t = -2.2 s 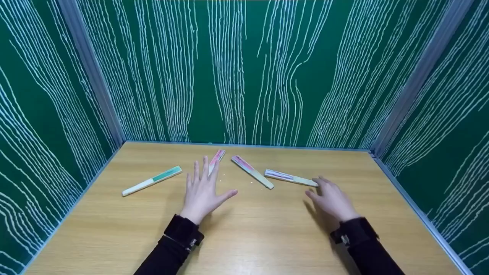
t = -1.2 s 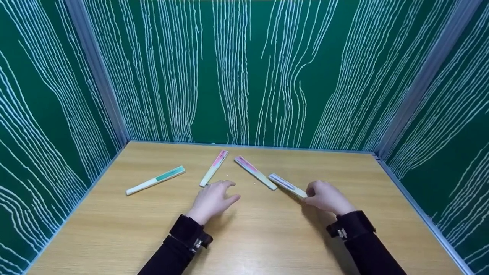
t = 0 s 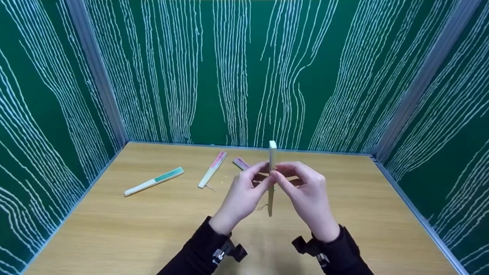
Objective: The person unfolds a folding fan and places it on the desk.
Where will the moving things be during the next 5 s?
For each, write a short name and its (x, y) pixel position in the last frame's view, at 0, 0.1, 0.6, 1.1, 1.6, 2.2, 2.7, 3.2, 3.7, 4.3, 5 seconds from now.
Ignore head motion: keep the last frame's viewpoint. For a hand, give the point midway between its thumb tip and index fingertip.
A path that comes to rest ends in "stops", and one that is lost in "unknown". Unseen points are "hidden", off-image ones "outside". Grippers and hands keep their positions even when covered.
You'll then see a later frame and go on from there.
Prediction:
white folding fan with red blossoms: (272, 173) (276, 175) (278, 180) (277, 182) (277, 181) (278, 176) (278, 171) (278, 168) (277, 164) (277, 156) (277, 150)
left hand: (286, 169) (290, 172) (286, 171) (285, 172) (282, 171) (278, 167) (273, 164) (269, 160) (262, 156) (256, 153) (252, 151)
right hand: (285, 170) (288, 172) (293, 173) (295, 175) (296, 172) (305, 167) (310, 164) (312, 163) (314, 162) (321, 158) (329, 155)

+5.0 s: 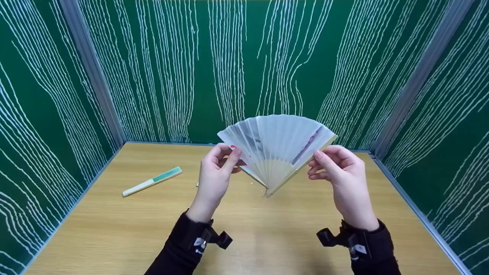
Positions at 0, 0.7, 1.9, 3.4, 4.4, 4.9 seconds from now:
white folding fan with red blossoms: (274, 149) (274, 145) (274, 138) (274, 127) (273, 120) (273, 116)
left hand: (249, 150) (246, 148) (237, 143) (230, 139) (227, 139) (224, 137)
right hand: (327, 153) (331, 152) (338, 150) (343, 146) (346, 143) (347, 144)

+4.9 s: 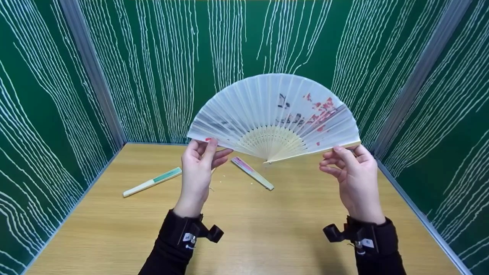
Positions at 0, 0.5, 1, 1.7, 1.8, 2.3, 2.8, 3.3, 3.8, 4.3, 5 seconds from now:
white folding fan with red blossoms: (273, 117) (273, 115) (272, 110) (275, 107) (276, 106) (258, 112) (243, 114) (274, 148) (269, 152) (322, 154) (352, 171)
left hand: (224, 138) (224, 136) (222, 137) (223, 137) (224, 137) (254, 147) (248, 151) (273, 171) (275, 173) (272, 169) (271, 170)
right hand: (346, 144) (347, 143) (347, 144) (350, 144) (352, 145) (325, 153) (278, 171) (271, 171) (280, 169) (331, 165) (359, 177)

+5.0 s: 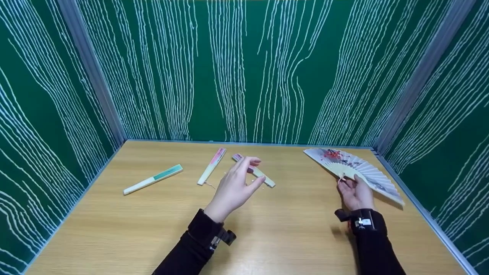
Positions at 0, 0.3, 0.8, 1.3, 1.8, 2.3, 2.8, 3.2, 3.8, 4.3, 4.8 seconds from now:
pink and blue folding fan: (256, 172) (256, 172) (256, 172) (256, 172) (266, 192) (259, 165) (244, 169) (257, 181) (257, 185) (260, 184) (261, 182)
left hand: (272, 168) (272, 168) (266, 163) (272, 175) (277, 197) (259, 159) (263, 154) (281, 169) (275, 166) stops
right hand: (362, 174) (361, 174) (301, 167) (275, 192) (284, 196) (270, 167) (268, 168) (278, 168) (283, 167) (285, 165) (289, 163)

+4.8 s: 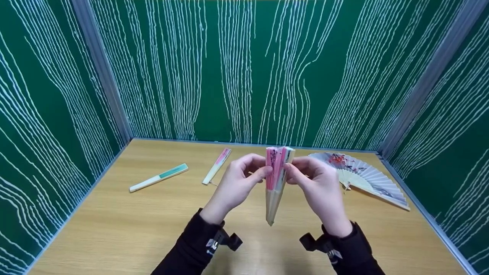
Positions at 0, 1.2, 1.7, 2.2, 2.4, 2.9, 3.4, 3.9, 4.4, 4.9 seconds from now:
pink and blue folding fan: (276, 180) (277, 176) (276, 173) (274, 172) (275, 171) (274, 167) (274, 162) (274, 158) (273, 155) (273, 152)
left hand: (280, 165) (277, 163) (275, 161) (270, 158) (269, 156) (262, 151) (257, 149) (253, 147) (250, 145) (246, 143)
right hand: (296, 164) (304, 160) (306, 159) (308, 159) (310, 158) (315, 156) (322, 156) (324, 154) (326, 153) (330, 151)

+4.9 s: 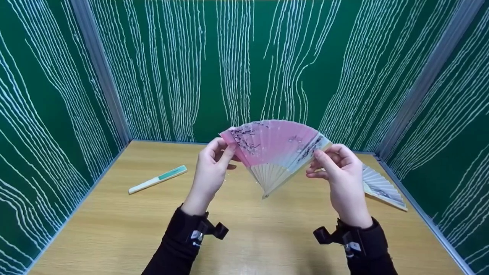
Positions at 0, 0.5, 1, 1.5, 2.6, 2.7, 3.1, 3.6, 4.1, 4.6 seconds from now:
pink and blue folding fan: (272, 152) (271, 147) (272, 143) (272, 140) (273, 134) (273, 133) (275, 131) (275, 127) (276, 123) (274, 120)
left hand: (245, 144) (240, 140) (237, 138) (234, 136) (229, 133) (229, 133) (229, 133) (227, 132) (224, 130) (221, 131)
right hand: (329, 152) (331, 151) (335, 150) (339, 148) (345, 146) (346, 146) (349, 144) stops

